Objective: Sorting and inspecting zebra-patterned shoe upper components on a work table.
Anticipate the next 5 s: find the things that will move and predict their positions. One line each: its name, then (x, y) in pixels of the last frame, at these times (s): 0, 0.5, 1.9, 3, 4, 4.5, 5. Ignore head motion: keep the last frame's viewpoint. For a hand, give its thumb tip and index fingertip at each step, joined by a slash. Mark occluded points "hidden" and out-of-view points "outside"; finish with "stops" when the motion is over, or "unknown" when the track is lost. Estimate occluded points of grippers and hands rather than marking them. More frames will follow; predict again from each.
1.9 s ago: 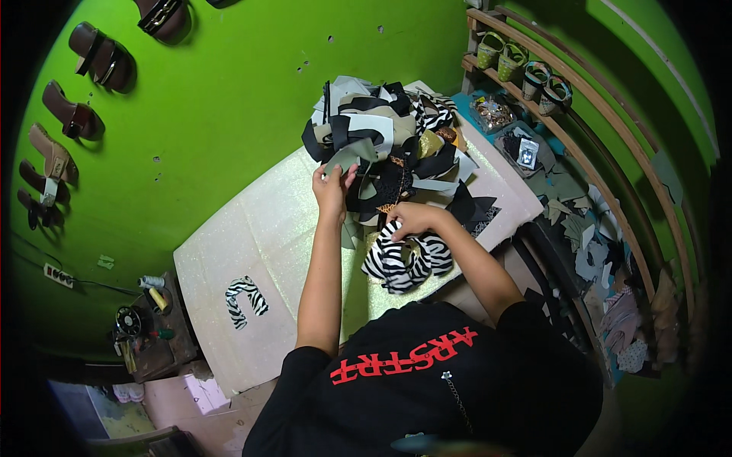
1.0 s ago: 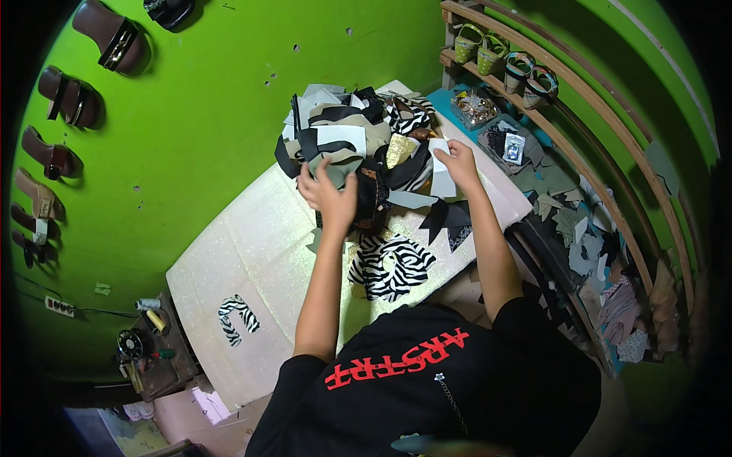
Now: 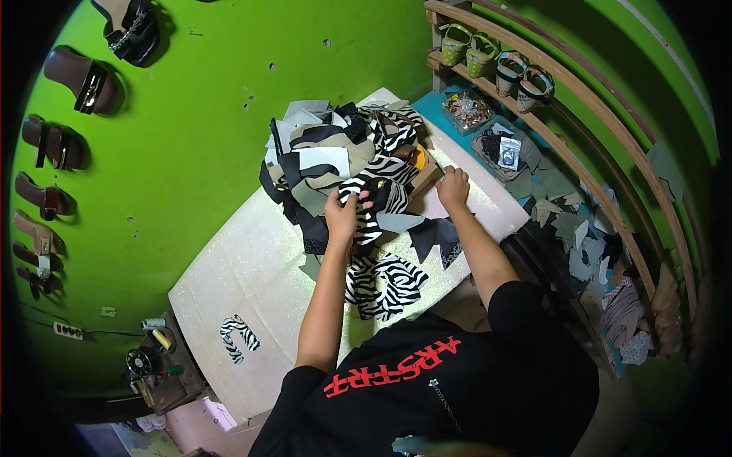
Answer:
zebra-striped shoe upper: (366, 189) (367, 188) (261, 273) (232, 329) (226, 331) (228, 326) (231, 324)
left hand: (354, 193)/(356, 188) (357, 194)/(357, 189) (251, 274)/(255, 267) (234, 339)/(234, 337) (243, 332)/(249, 332) (232, 327)/(231, 324) (238, 327)/(234, 329)
right hand: (440, 182)/(449, 173) (446, 174)/(450, 175) (296, 255)/(298, 238) (251, 323)/(249, 314) (241, 319)/(244, 309) stops

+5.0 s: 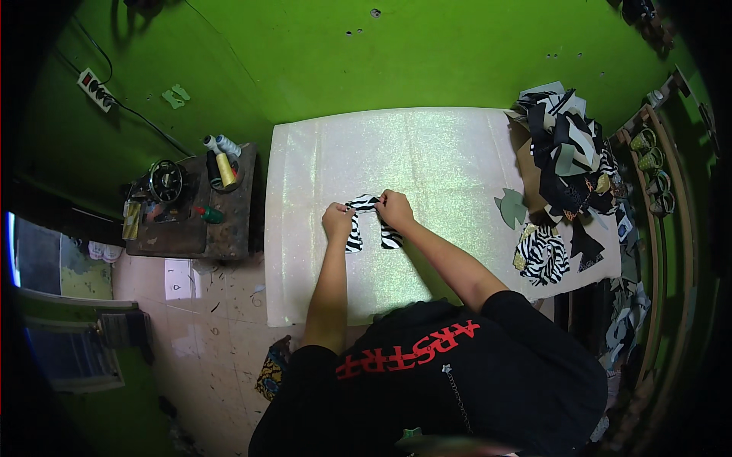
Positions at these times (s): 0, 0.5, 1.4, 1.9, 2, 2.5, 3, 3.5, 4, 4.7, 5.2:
zebra-striped shoe upper: hidden hidden hidden hidden hidden hidden hidden hidden (595, 207) (602, 226) (538, 241)
left hand: (353, 211)/(344, 211) (352, 212)/(340, 207) (440, 213)/(434, 202) (522, 215)/(521, 203) (537, 214)/(538, 200) (561, 218)/(562, 193) (551, 190)/(550, 183) (559, 209)/(554, 193) (555, 208)/(551, 195) (514, 214)/(508, 210) (526, 252)/(522, 235)
right hand: (377, 205)/(384, 204) (376, 204)/(387, 203) (459, 208)/(458, 211) (569, 205)/(570, 202) (581, 204)/(583, 201) (570, 195)/(583, 189) (593, 187)/(590, 187) (587, 223)/(590, 216) (600, 209)/(599, 213) (606, 218)/(601, 217) (547, 254)/(552, 240)

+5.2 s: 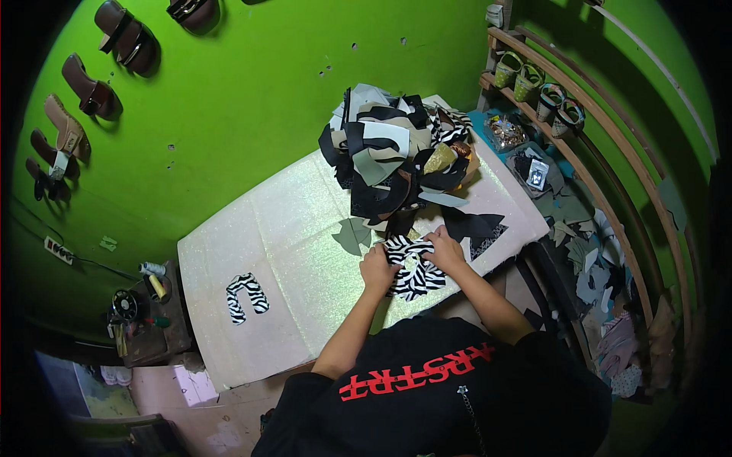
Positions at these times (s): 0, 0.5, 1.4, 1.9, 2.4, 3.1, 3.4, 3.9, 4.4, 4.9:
zebra-striped shoe upper: (408, 249) (402, 246) (262, 279) (249, 280) (248, 282) (243, 282) (243, 278) (249, 280) stops
left hand: (399, 267)/(384, 253) (388, 257)/(384, 258) (256, 306)/(254, 302) (245, 304)/(240, 302) (244, 305)/(238, 299) (241, 288)/(243, 289) (234, 285)/(234, 284) (242, 290)/(242, 292) (245, 290)/(243, 293) (241, 293)/(239, 289)
right hand: (426, 258)/(427, 241) (417, 242)/(421, 239) (270, 280)/(276, 276) (263, 284)/(268, 276) (267, 283)/(274, 278) (246, 283)/(239, 272) (244, 283)/(244, 271) (254, 279)/(257, 271) (253, 279)/(259, 271) (253, 276)/(264, 276)

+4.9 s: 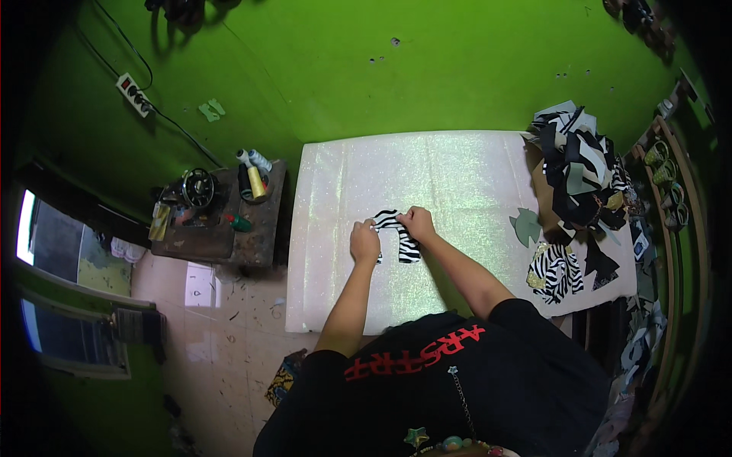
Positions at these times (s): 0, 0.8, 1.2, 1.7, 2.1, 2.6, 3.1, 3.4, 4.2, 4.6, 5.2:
pale blue-gray fabric piece: (608, 232) (608, 232) (608, 232) (615, 227) (627, 221) (628, 225) (650, 233) (650, 233) (645, 201) (633, 187) (621, 176)
gold glitter fabric piece: (614, 201) (614, 201) (614, 201) (614, 201) (614, 201) (618, 199) (611, 210) (607, 217) (604, 205) (623, 189) hidden
left hand: (373, 230)/(372, 225) (423, 215)/(406, 216) (546, 236)/(548, 212) (569, 224)/(569, 215) (570, 213)/(564, 209) (587, 231)/(594, 222) (586, 230)/(586, 211) (593, 241)/(605, 226) (588, 205)/(584, 203) (577, 189)/(571, 188) (559, 175)/(553, 173)
right hand: (398, 219)/(409, 223) (517, 212)/(515, 215) (592, 219)/(592, 219) (603, 237)/(612, 225) (617, 224)/(620, 224) (594, 221)/(602, 202) (612, 192)/(616, 191) (616, 198)/(621, 196) (613, 221)/(613, 213) (622, 213)/(624, 206) (595, 218)/(591, 211)

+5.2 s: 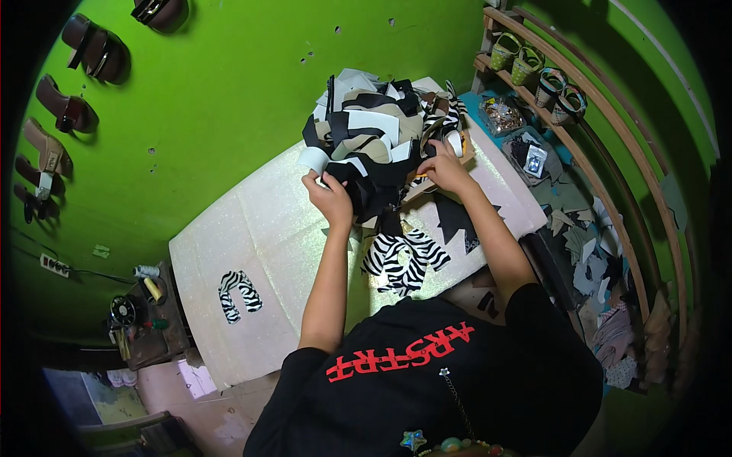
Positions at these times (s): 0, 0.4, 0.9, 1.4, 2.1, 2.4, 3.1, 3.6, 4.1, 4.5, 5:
pale blue-gray fabric piece: (315, 161) (374, 166) (372, 165) (370, 162) hidden hidden hidden hidden hidden hidden hidden
gold glitter fabric piece: hidden hidden hidden hidden (399, 126) (404, 120) (412, 130) (415, 130) stops
black patterned piece with pale backing: hidden hidden hidden hidden hidden hidden (391, 174) (393, 177) (384, 185) (475, 147) (474, 212)
left hand: (326, 172)/(321, 173) (359, 190)/(360, 184) (387, 189)/(370, 171) (368, 188)/(364, 173) (368, 188)/(364, 174) (367, 190)/(364, 175) (366, 188)/(364, 173) (342, 193)/(341, 174) (339, 192)/(336, 176) (358, 193)/(356, 172) (399, 197)/(389, 183)
right hand: (431, 174)/(421, 169) (427, 178)/(415, 158) (424, 174)/(422, 162) (427, 178)/(421, 160) (417, 144)/(418, 141) (425, 131)/(425, 130) (423, 159)/(422, 144) (386, 155)/(385, 142) (389, 162)/(389, 156) (472, 160)/(476, 155) (440, 186)/(441, 183)

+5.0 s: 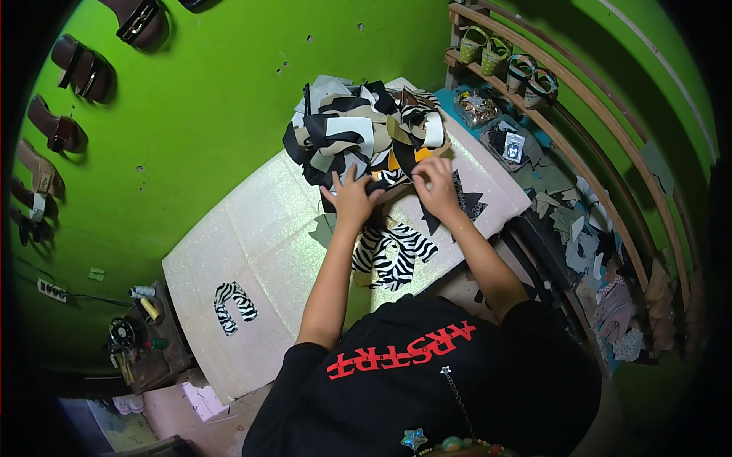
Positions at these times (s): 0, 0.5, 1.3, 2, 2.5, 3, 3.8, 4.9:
zebra-striped shoe upper: hidden hidden hidden hidden hidden (388, 170) (418, 225) (391, 235)
left hand: (381, 194)/(370, 181) (350, 183)/(353, 174) (361, 166)/(363, 149) (386, 180)/(371, 154) (367, 177)/(362, 162) (370, 169)/(361, 154) (387, 184)/(375, 179) (320, 177)/(340, 174)
right hand: (418, 178)/(419, 175) (392, 167)/(384, 155) (404, 163)/(401, 157) (398, 165)/(400, 162) (396, 141)/(396, 137) (380, 111)/(380, 106) (435, 225)/(410, 219) (406, 228)/(416, 220)

